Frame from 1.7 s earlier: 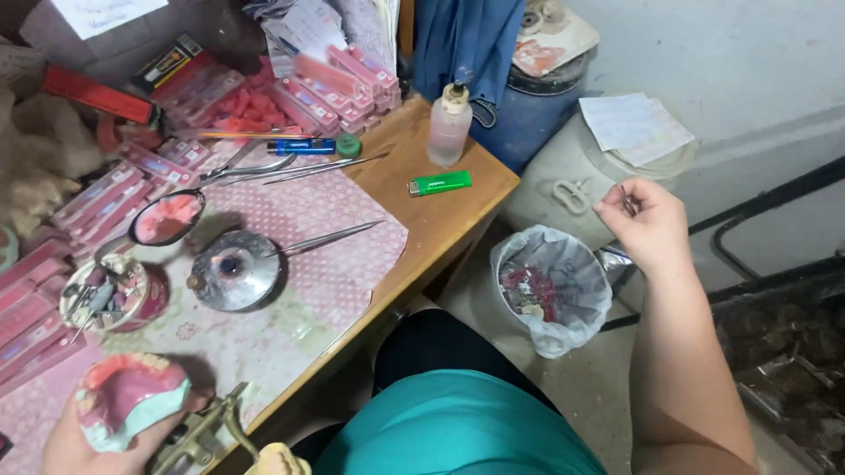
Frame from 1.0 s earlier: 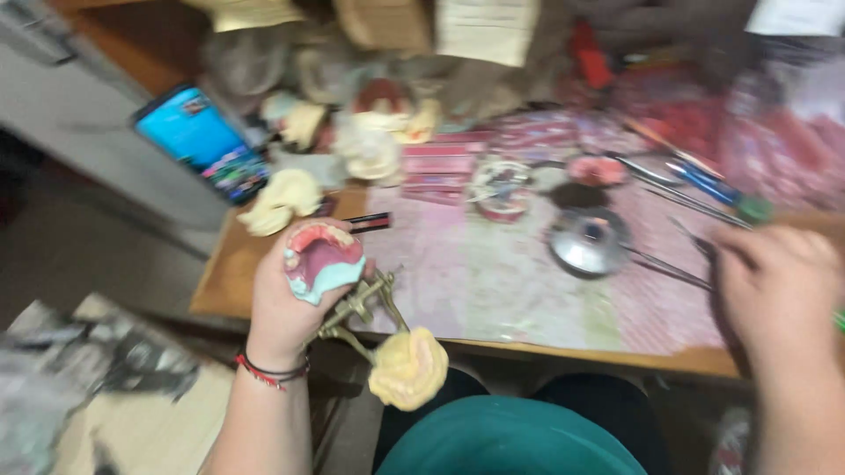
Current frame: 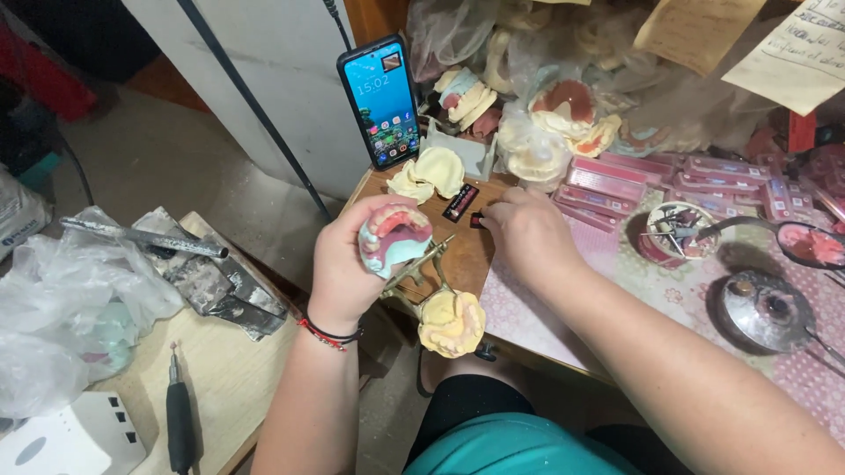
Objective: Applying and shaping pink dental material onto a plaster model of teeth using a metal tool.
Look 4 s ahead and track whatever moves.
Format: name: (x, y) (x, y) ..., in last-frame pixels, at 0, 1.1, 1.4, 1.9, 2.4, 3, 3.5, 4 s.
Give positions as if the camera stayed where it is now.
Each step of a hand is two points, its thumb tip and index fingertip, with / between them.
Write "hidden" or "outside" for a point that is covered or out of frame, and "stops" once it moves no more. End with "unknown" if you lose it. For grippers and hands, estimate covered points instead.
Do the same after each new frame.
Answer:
plaster dental models on brass articulator: (417, 270) (635, 293) (635, 341) (641, 370) (650, 360) (650, 355) stops
metal wax spatula: (826, 347) (826, 347) (826, 347) outside outside outside outside outside
small artificial tooth: hidden (711, 328) (737, 349) (774, 380) stops
left hand: (427, 246)/(412, 202) (670, 264)/(677, 217) (681, 325)/(709, 284) (669, 369)/(705, 343) (680, 361)/(704, 333) (681, 366)/(690, 331) (688, 367)/(695, 331) (692, 367)/(702, 329)
right hand: (485, 226)/(489, 225) (712, 337)/(723, 305) (758, 383)/(768, 378) outside outside outside outside outside

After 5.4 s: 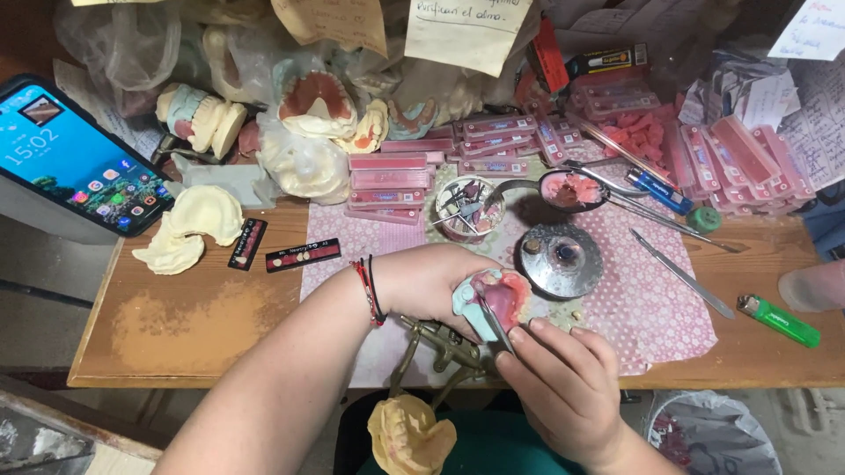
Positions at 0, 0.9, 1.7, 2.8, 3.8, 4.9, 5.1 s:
plaster dental models on brass articulator: (449, 350) (463, 347) (469, 347) (461, 348) (460, 351) (450, 351) (444, 354)
metal wax spatula: (499, 330) (639, 292) (637, 296) (518, 313) (609, 292) (640, 289) (649, 290)
left hand: (478, 340)/(504, 308) (485, 341)/(497, 306) (495, 333)/(488, 302) (489, 337)/(485, 300) (482, 342)/(499, 306) (480, 338)/(492, 317) (469, 342)/(483, 319)
right hand: (513, 365)/(500, 360) (649, 292)/(641, 284) (644, 296)/(637, 288) (541, 356)/(530, 341) (648, 311)/(645, 285) (654, 297)/(652, 291) (586, 327)/(585, 308)

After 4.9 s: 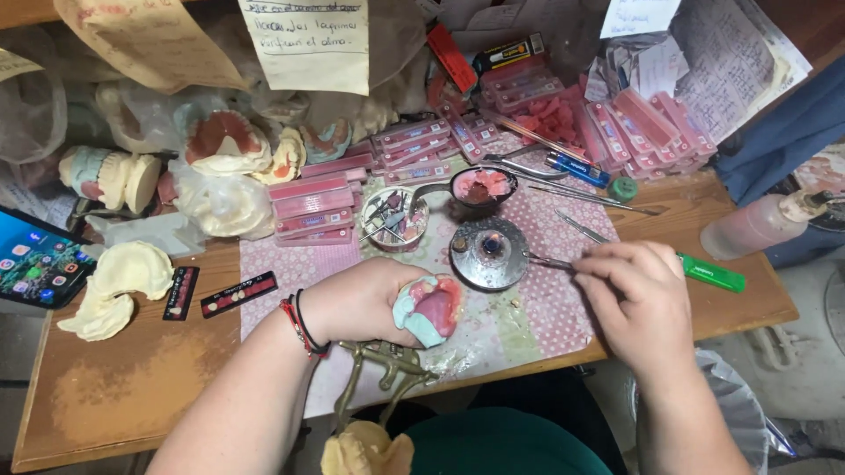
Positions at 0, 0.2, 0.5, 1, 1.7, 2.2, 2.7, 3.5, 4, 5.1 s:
plaster dental models on brass articulator: (393, 363) (390, 366) (389, 366) (383, 372) (374, 374) stops
small artificial tooth: (512, 303) (512, 303) (527, 300) (485, 302) hidden hidden hidden hidden hidden hidden
left hand: (422, 344)/(430, 320) (413, 350)/(424, 324) (415, 351)/(422, 322) (415, 357)/(416, 330) (410, 359)/(407, 333) (410, 359)/(427, 332) (409, 354)/(402, 332) (411, 352)/(414, 330) (410, 356)/(418, 334) (418, 357)/(436, 331)
right hand: (578, 272)/(576, 267) (522, 313)/(520, 294) (541, 305)/(534, 298) (501, 322)/(494, 301) (418, 323)/(414, 308) (414, 324)/(412, 313) (415, 323)/(411, 313) (412, 322)/(410, 312) (411, 327)/(409, 313) (423, 345)/(433, 254)

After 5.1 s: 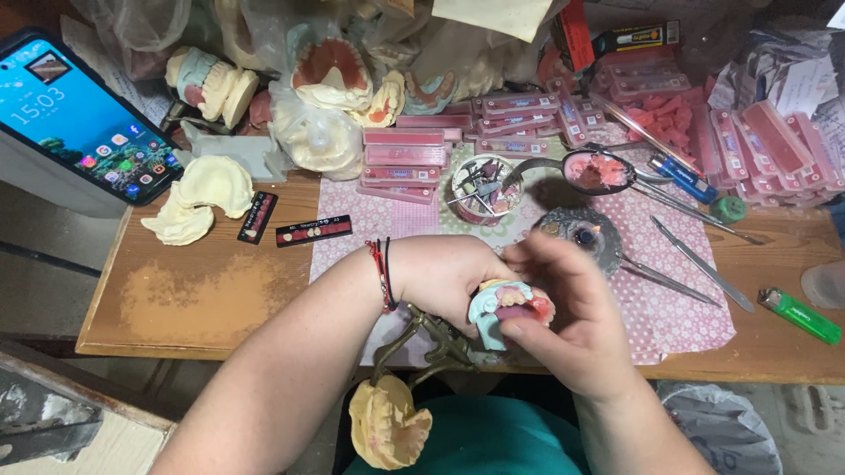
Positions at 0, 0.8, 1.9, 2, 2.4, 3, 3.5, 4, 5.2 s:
plaster dental models on brass articulator: (445, 343) (496, 293) (541, 322) (540, 326) (540, 328) (543, 330) (544, 331) (543, 333) (464, 338)
left hand: (491, 341)/(513, 318) (513, 241)/(500, 224) (500, 297)/(528, 266) (516, 312)/(526, 275) (515, 315)/(524, 282) (525, 318)/(525, 286) (531, 323)/(530, 287) (479, 327)/(533, 273) (416, 324)/(452, 274)
right hand: (508, 330)/(536, 240) (585, 259)/(507, 226) (535, 395)/(553, 254) (530, 400)/(550, 257) (529, 404)/(548, 259) (532, 407)/(547, 261) (536, 410)/(550, 262) (555, 415)/(540, 263) (483, 331)/(468, 292)

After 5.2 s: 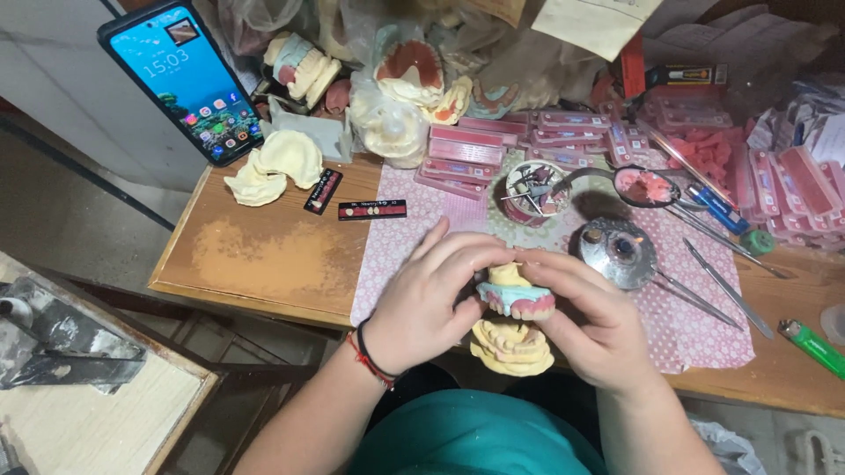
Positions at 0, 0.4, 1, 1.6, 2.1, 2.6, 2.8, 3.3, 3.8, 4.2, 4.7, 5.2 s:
plaster dental models on brass articulator: (514, 314) (514, 305) (524, 308) (524, 309) (524, 309) (527, 307) (523, 309) (522, 308) (532, 317) (549, 329) (547, 332) (540, 281)
left hand: (466, 298)/(510, 254) (496, 312)/(490, 308) (514, 310)/(511, 306) (507, 310)/(506, 308) (515, 315)/(504, 303) (513, 341)/(515, 246) (502, 337)/(518, 256) (510, 330)/(515, 262) (529, 341)/(532, 269) (518, 338)/(550, 276) (491, 360)/(555, 275) (551, 317)/(554, 248)
right hand: (532, 310)/(524, 272) (536, 306)/(533, 271) (545, 307)/(546, 275) (545, 308)/(547, 275) (548, 308)/(549, 272) (574, 362)/(555, 269) (555, 394)/(547, 272) (525, 358)/(536, 276) (541, 361)/(555, 284) (542, 360)/(561, 285) (544, 381)/(557, 269) (531, 342)/(557, 248)

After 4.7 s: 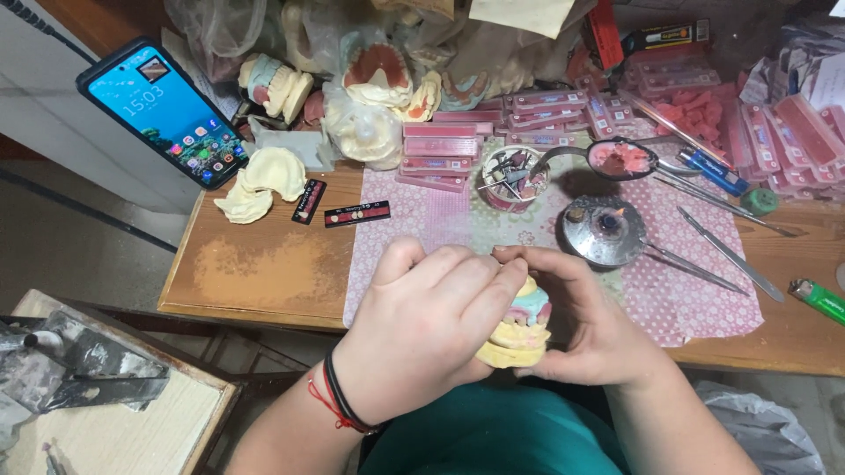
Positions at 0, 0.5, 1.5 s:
plaster dental models on brass articulator: (519, 322) (514, 271) (463, 247)
left hand: (471, 354)/(512, 266) (510, 308)/(504, 240) (487, 289)/(437, 204)
right hand: (521, 371)/(524, 259) (508, 333)/(530, 237) (696, 289)/(720, 277)

